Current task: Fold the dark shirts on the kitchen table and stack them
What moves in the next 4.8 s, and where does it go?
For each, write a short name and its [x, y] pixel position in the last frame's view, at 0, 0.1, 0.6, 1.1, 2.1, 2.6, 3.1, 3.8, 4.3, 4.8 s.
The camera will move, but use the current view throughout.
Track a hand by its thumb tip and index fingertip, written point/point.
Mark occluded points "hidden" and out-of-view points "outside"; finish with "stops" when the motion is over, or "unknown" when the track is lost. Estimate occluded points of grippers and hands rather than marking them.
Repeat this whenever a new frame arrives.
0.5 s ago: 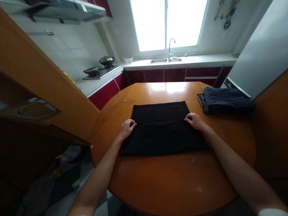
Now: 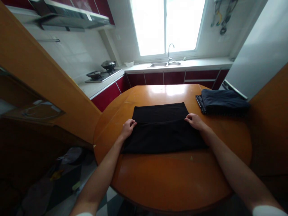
black shirt: [162, 128] [162, 129] [163, 133] [163, 133] [163, 133] [163, 134] [164, 133] [163, 133] [164, 136] [165, 144]
left hand: [137, 123]/[135, 124] [137, 123]/[135, 124] [152, 139]/[154, 129] [136, 154]/[138, 140] [132, 124]/[130, 121] [136, 111]/[134, 110] [136, 109]/[134, 111] [135, 109]/[134, 106] [133, 115]/[133, 114] [124, 131]/[125, 131]
right hand: [185, 119]/[186, 120] [185, 119]/[186, 120] [167, 132]/[166, 122] [190, 134]/[189, 126] [195, 121]/[193, 118] [187, 106]/[188, 106] [185, 106]/[187, 107] [186, 104]/[188, 107] [192, 111]/[193, 113] [205, 124]/[204, 125]

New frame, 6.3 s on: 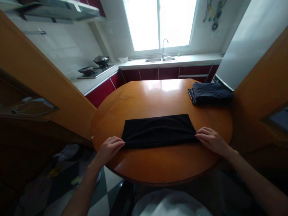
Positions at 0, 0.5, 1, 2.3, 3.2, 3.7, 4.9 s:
left hand: [123, 145]/[125, 145] [122, 147]/[124, 147] [158, 123]/[159, 116] [157, 125]/[157, 117] [159, 126]/[158, 118] [142, 124]/[139, 117] [147, 120]/[144, 113]
right hand: [199, 138]/[195, 139] [201, 141]/[198, 142] [160, 123]/[159, 115] [159, 125]/[159, 117] [174, 120]/[176, 114] stops

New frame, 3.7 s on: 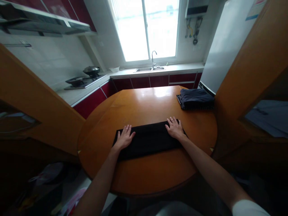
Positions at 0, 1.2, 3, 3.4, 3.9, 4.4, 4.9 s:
black shirt: [150, 139] [150, 139] hidden [138, 140] [142, 138] [130, 140] [129, 144]
left hand: [134, 132]/[131, 126] [139, 128]/[136, 121] [147, 127]/[146, 122] [150, 130]/[153, 123] [154, 132]/[151, 118] [123, 133]/[120, 120] [118, 146]/[117, 132]

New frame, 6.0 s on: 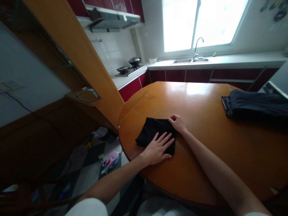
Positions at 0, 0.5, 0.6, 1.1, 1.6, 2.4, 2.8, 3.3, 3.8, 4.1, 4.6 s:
black shirt: [157, 133] [157, 133] [157, 133] [157, 133] [157, 133] [157, 133] [157, 133] [160, 134] [159, 135] [165, 133] [222, 134]
left hand: [172, 158]/[175, 140] [161, 129]/[164, 122] [159, 129]/[160, 121] [148, 125]/[150, 120] [142, 124]/[144, 120] [172, 134]/[175, 124] [169, 142]/[171, 130] [152, 130]/[152, 123] [149, 130]/[149, 124] [153, 131]/[151, 123] [195, 126]/[196, 122]
right hand: [168, 118]/[170, 120] [165, 130]/[163, 120] [165, 129]/[165, 120] [164, 134]/[162, 125] [162, 142]/[159, 134] [176, 127]/[174, 120] [176, 126]/[175, 120] [173, 125]/[174, 127] [167, 126]/[168, 127] [174, 124]/[174, 125] [224, 120]/[227, 117]

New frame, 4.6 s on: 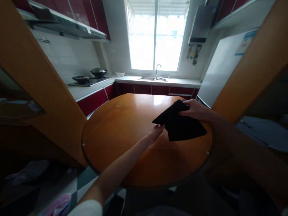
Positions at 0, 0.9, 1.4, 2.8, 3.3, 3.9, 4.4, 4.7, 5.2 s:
black shirt: [179, 122] [205, 104] [194, 103] stops
left hand: [165, 125]/[165, 123] [191, 107]/[190, 105] [188, 99]/[186, 98] [177, 103]/[177, 101] [154, 120]/[155, 117] [155, 125]/[157, 120] stops
right hand: [179, 115]/[180, 113] [215, 107]/[216, 105] [198, 98]/[201, 98] [178, 115]/[178, 112] [163, 122]/[164, 118] [157, 125]/[156, 120] stops

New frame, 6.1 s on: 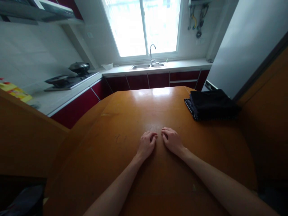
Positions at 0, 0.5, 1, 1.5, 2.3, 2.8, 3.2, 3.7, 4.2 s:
black shirt: [212, 101] [212, 101] [212, 101] [211, 100] [174, 122] [173, 121] [164, 120] [164, 139] [162, 156]
left hand: [155, 136]/[158, 136] [154, 135]/[157, 134] [156, 135]/[157, 136] [156, 136]/[157, 136] [158, 135]/[159, 131] [159, 137]/[160, 133] [144, 124]/[145, 123] [128, 134]/[127, 132] [140, 152]/[141, 140]
right hand: [164, 135]/[160, 133] [186, 116]/[182, 114] [197, 111]/[201, 106] [200, 110]/[200, 109] [167, 130]/[163, 129] [181, 120]/[181, 116] [176, 126]/[175, 122] [182, 116]/[183, 119] [172, 120]/[169, 119]

